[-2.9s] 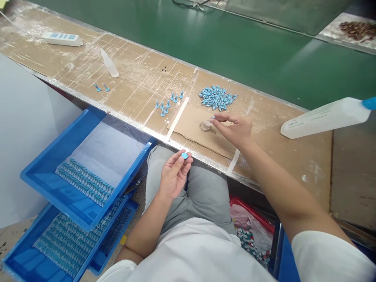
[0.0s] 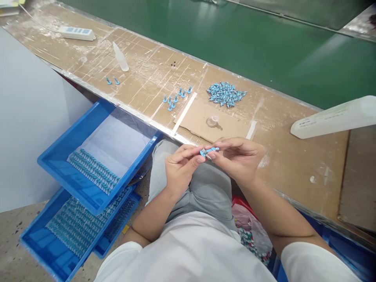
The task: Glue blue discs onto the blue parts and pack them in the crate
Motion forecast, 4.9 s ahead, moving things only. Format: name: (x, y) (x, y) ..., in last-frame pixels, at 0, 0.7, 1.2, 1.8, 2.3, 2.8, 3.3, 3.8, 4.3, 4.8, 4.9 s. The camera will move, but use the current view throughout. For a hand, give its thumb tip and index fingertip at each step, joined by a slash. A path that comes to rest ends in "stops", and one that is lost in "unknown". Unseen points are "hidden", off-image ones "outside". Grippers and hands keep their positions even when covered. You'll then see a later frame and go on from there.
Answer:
small blue disc: (203, 153) (198, 151) (190, 155) (186, 153) (186, 153) (181, 152) (166, 129) (160, 115) (156, 105) stops
small blue plastic part: (212, 150) (208, 149) (198, 153) (192, 149) (192, 149) (187, 149) (168, 127) (160, 112) (155, 102) stops
left hand: (204, 159)/(201, 148) (198, 157)/(195, 150) (191, 163)/(189, 155) (187, 162)/(183, 155) (187, 164)/(182, 153) (184, 161)/(178, 155) (155, 144)/(156, 139) (153, 156)/(158, 154) stops
right hand: (208, 156)/(215, 148) (202, 159)/(214, 142) (188, 158)/(198, 147) (185, 156)/(194, 144) (188, 154)/(194, 142) (181, 153)/(186, 143) (164, 128)/(170, 122) (156, 103)/(155, 100) (162, 109)/(175, 90) (163, 107)/(186, 84) (163, 107)/(185, 84)

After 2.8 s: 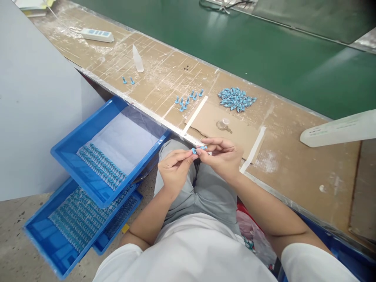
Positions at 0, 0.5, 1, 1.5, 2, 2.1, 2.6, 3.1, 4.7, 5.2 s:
small blue disc: (194, 150) (178, 128) (172, 115) (168, 106) stops
small blue plastic part: (201, 147) (182, 125) (173, 112) (168, 104) stops
bunch of blue parts with discs: (188, 100) (188, 100) (188, 100) (188, 100) (188, 100) (188, 100) (184, 99) (183, 97) (192, 80) (134, 132)
left hand: (198, 158)/(193, 152) (170, 141)/(170, 137) (164, 154)/(168, 153) (164, 153)/(169, 152) (166, 153)/(170, 153) (166, 153)/(170, 153) (164, 152)/(168, 152) (165, 151)/(168, 152) (159, 159)/(162, 160) unknown
right hand: (196, 151)/(201, 141) (180, 126)/(185, 121) (169, 103)/(168, 101) (175, 109)/(190, 91) (175, 107)/(199, 86) (175, 107)/(198, 87) (176, 104)/(190, 86) (176, 99)/(185, 93) (186, 69)/(192, 75) (117, 125)/(129, 128)

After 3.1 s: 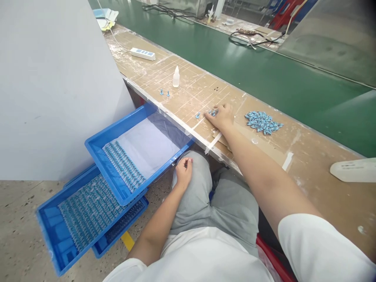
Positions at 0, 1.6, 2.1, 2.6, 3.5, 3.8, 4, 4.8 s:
bunch of blue parts with discs: (214, 112) (228, 99) (174, 137) (164, 153) (152, 159) stops
left hand: (190, 159)/(192, 160) (180, 167)/(182, 167) unknown
right hand: (207, 113)/(215, 109) (223, 90)/(229, 96) (161, 129)/(170, 132) (155, 150)/(159, 153) (145, 152)/(146, 150) (148, 156)/(150, 153) (147, 167)/(147, 161) (130, 147)/(130, 147)

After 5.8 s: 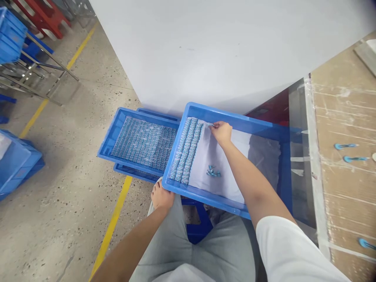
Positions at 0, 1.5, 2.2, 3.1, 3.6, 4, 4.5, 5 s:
blue part with disc: (210, 125) (202, 122) hidden hidden hidden hidden hidden hidden
blue part with disc: hidden hidden hidden (199, 180) (199, 179) (195, 181) (195, 181) (191, 185)
right hand: (210, 127)/(212, 126) (203, 122)/(205, 122) (210, 154)/(213, 152) (202, 185)/(200, 187) (198, 182)/(201, 183) (196, 185)/(197, 184) (195, 185)/(196, 184) (204, 176)/(206, 175)

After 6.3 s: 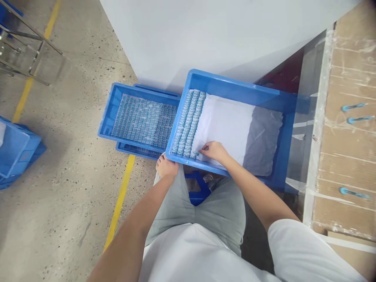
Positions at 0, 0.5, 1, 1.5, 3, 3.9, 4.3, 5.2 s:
blue part with disc: hidden hidden hidden hidden (209, 142) (198, 147) stops
right hand: (200, 150)/(203, 151) (196, 152)/(200, 151) (196, 152)/(199, 151) (196, 152)/(198, 151) (210, 145)/(212, 144) (198, 149)/(200, 149) (198, 149)/(199, 149) (213, 135)/(212, 137)

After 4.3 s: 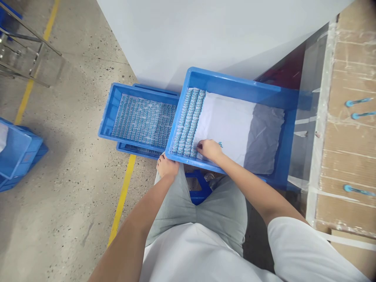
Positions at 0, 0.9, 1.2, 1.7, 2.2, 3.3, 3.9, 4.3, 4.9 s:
blue part with disc: hidden (214, 146) (214, 146) (210, 145) (206, 143) (198, 146) stops
right hand: (198, 148)/(199, 148) (213, 134)/(212, 135) (219, 143)/(221, 140) (211, 147)/(208, 146) (210, 144)/(208, 139) (197, 147)/(197, 147) (197, 149)/(198, 150) (199, 146)/(199, 146) (201, 145)/(202, 145)

